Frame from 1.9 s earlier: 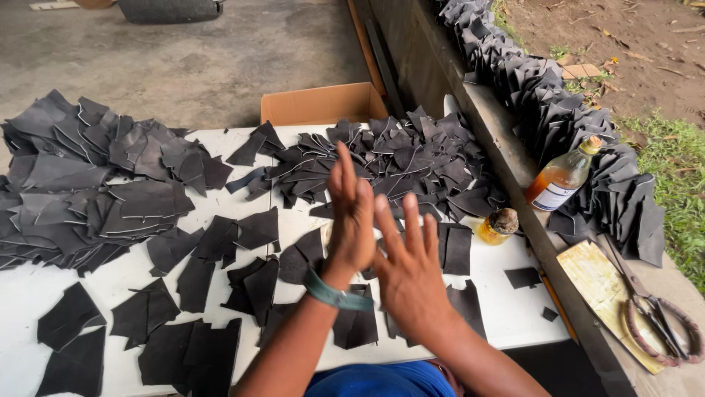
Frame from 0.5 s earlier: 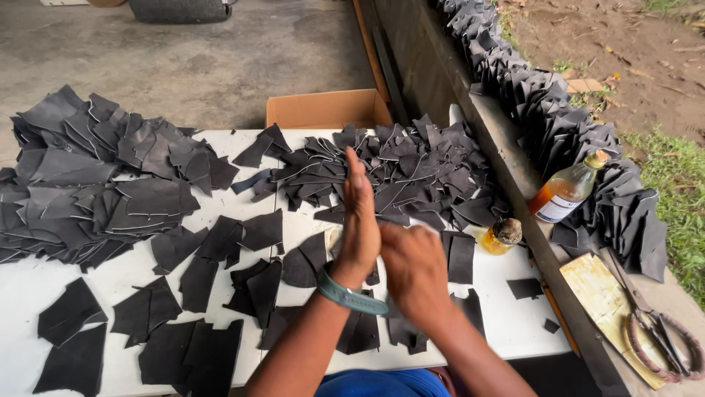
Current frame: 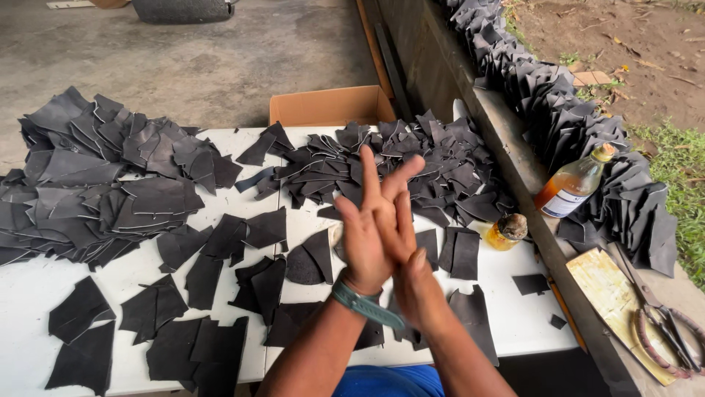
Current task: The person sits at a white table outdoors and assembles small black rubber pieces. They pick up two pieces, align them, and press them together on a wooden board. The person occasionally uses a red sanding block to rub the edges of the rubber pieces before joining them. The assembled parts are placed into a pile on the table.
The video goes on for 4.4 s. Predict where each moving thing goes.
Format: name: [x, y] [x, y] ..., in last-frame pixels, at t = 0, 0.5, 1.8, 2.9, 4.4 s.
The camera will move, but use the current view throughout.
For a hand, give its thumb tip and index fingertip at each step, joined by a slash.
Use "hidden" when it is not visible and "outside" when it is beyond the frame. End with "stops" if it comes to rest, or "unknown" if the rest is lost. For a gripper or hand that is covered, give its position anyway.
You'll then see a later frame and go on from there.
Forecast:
left hand: [330, 202]/[368, 144] [366, 196]/[359, 147] [352, 208]/[371, 170] [367, 250]/[377, 246] [367, 272]/[371, 285]
right hand: [425, 252]/[373, 222] [409, 274]/[395, 212] [401, 256]/[377, 205] [409, 254]/[397, 235] [449, 244]/[435, 262]

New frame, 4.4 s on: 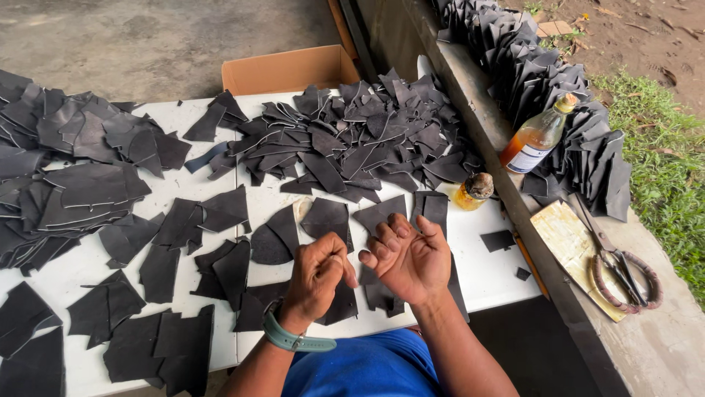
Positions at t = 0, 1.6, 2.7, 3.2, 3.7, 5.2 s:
yellowish wooden board: [574, 255] [567, 234] hidden [479, 248] [456, 252] [358, 261]
wide black rubber piece: [337, 304] [337, 304] [337, 304] [337, 304] [337, 304] [328, 268]
left hand: [339, 255]/[343, 268] [339, 304]/[338, 284] outside [304, 282]/[301, 264] [356, 299]/[333, 260] [316, 249]/[304, 241]
right hand: [422, 217]/[408, 238] [549, 245]/[566, 231] unknown

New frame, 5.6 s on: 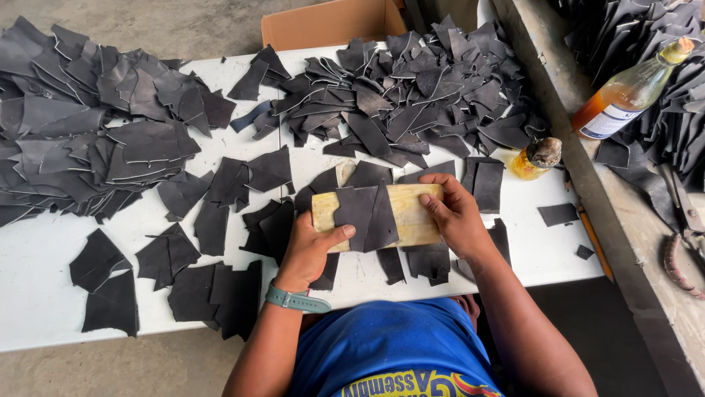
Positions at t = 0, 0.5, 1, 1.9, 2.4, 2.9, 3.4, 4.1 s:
yellowish wooden board: [394, 217] [384, 191] [364, 183] [380, 185] [375, 186] [364, 184] [363, 186] [377, 189]
wide black rubber piece: [365, 217] [353, 208] [326, 197] [347, 200] [342, 200] [334, 198] [332, 200] [344, 206]
left hand: [350, 226]/[345, 206] [347, 223]/[343, 200] [324, 209]/[320, 190] [337, 210]/[333, 191] [334, 210]/[329, 194] [325, 209]/[319, 191] [323, 211]/[319, 193] [331, 215]/[329, 202]
right hand: [421, 195]/[424, 177] [392, 219]/[395, 213] [487, 300]/[479, 286] [496, 321]/[484, 302] [494, 321]/[491, 309] [485, 310]/[473, 292] [467, 335]/[454, 296] [430, 259]/[436, 220]

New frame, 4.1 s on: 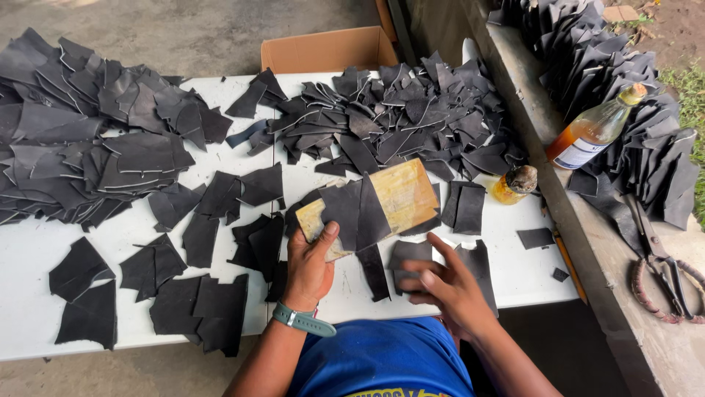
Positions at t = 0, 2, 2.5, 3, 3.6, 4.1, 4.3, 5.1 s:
yellowish wooden board: [378, 205] [363, 209] [346, 208] [323, 208] [308, 207] [315, 209] [332, 222] [346, 221]
wide black rubber piece: [355, 213] [359, 216] [342, 222] [322, 222] [307, 215] [310, 216] [325, 228] [338, 228]
narrow black rubber strip: [373, 272] [373, 272] [373, 272] [373, 272] [366, 272] [416, 225] [392, 225] [410, 216]
left hand: [333, 226]/[331, 215] [354, 218]/[358, 202] [332, 226]/[332, 215] [311, 225]/[310, 210] [305, 219]/[301, 200] [308, 219]/[307, 202] [324, 231]/[324, 210] [332, 229]/[337, 214]
right hand: [425, 274]/[430, 239] [474, 363]/[468, 317] unknown

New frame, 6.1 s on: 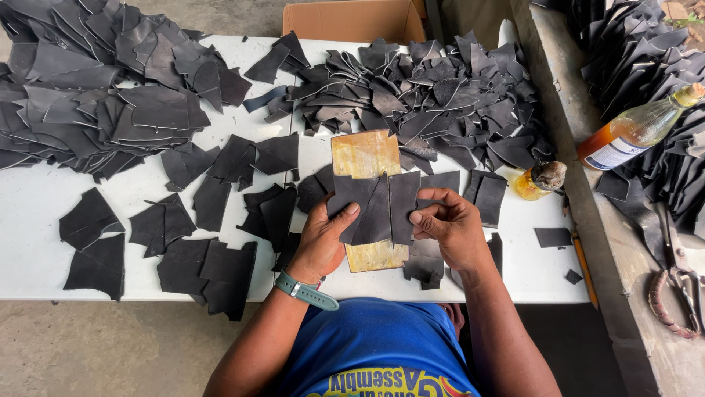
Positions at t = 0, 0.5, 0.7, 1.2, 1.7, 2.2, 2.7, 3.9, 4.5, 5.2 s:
yellowish wooden board: [370, 201] [371, 205] [370, 207] [374, 217] stops
wide black rubber piece: [360, 208] [363, 212] [361, 213] [361, 213] [373, 206] [378, 208] [384, 204] [376, 221] [393, 233] [394, 231]
narrow black rubber strip: [403, 207] [403, 213] [401, 215] [397, 216] [414, 210] [418, 213] [418, 206] [420, 224] [424, 244] [424, 240]
left hand: [355, 207]/[361, 195] [359, 209]/[363, 194] [356, 209]/[353, 191] [356, 210]/[359, 206] [387, 234]/[386, 204] [393, 239]/[393, 205] [398, 232]/[389, 203] [369, 210]/[381, 187] [408, 220]/[410, 207] [409, 214]/[409, 206]
right hand: [416, 215]/[419, 195] [416, 217]/[419, 199] [410, 224]/[411, 212] [407, 224]/[406, 208] [411, 237]/[412, 209] [414, 239]/[416, 218] [409, 231]/[420, 216] [411, 230]/[411, 229] [427, 223]/[425, 212] [421, 220]/[420, 213]

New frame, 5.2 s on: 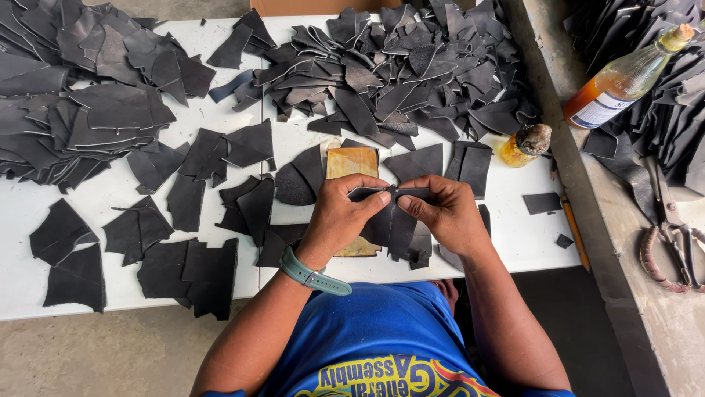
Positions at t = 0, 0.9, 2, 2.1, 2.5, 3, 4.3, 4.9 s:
wide black rubber piece: [373, 215] [374, 219] [350, 211] [346, 211] [349, 217] [347, 213] [342, 207] [367, 217]
narrow black rubber strip: [405, 222] [398, 222] [370, 202] [370, 202] [369, 207] [369, 204] [366, 199] [398, 207]
left hand: [386, 196]/[387, 188] [381, 195]/[381, 187] [354, 227]/[349, 200] [355, 225]/[350, 200] [353, 228]/[349, 210] [354, 227]/[353, 206] [352, 224]/[338, 190] [364, 202]/[358, 193]
right hand: [401, 201]/[399, 193] [389, 201]/[394, 188] [362, 242]/[365, 211] [366, 253]/[371, 222] [367, 245]/[367, 219] [363, 224]/[364, 196] [360, 241]/[363, 203] [401, 200]/[417, 170]

